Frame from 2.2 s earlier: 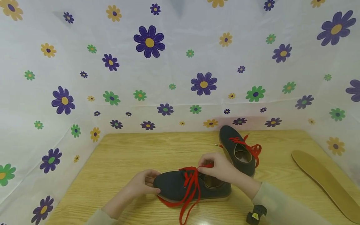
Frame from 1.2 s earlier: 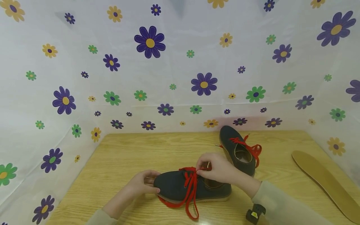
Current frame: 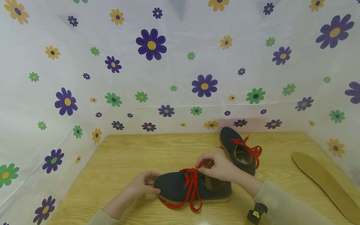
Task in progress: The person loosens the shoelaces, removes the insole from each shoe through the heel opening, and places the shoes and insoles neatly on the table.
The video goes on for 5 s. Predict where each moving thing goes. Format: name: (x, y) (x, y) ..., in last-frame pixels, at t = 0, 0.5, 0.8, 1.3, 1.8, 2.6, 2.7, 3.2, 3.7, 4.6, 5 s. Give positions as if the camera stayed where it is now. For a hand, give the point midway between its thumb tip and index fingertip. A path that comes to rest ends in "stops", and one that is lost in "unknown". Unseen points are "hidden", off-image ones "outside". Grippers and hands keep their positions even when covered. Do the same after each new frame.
right hand: (191, 166) (191, 166) (194, 158) (194, 157) (192, 159) (191, 171) (191, 170) (192, 164) (196, 157) (190, 171) (191, 167)

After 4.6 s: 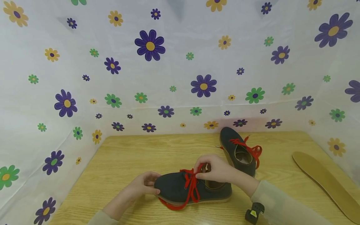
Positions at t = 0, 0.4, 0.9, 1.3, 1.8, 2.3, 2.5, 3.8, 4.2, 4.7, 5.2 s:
right hand: (189, 171) (191, 167) (194, 158) (193, 160) (189, 167) (191, 166) (193, 161) (190, 168) (193, 162) (196, 156) (190, 165)

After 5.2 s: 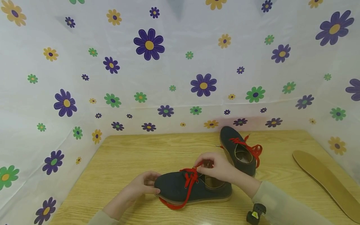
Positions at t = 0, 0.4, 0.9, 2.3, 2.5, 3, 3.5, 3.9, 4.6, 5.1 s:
right hand: (190, 165) (190, 167) (193, 164) (198, 151) (198, 148) (197, 149) (185, 162) (181, 167) (191, 169) (194, 163)

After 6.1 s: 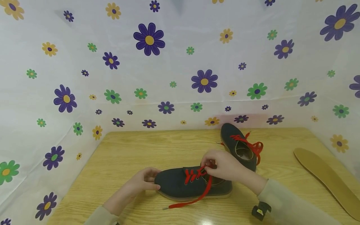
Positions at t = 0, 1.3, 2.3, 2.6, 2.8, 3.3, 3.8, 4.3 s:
right hand: (198, 164) (190, 172) (191, 169) (192, 168) (192, 170) (192, 167) stops

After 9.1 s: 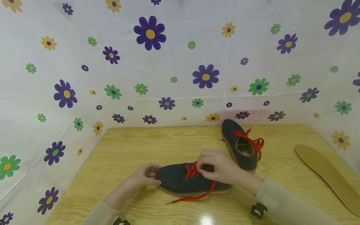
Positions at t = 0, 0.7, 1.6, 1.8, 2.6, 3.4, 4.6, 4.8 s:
right hand: (192, 166) (195, 166) (195, 159) (193, 161) (195, 161) (197, 161) (193, 163) (194, 162)

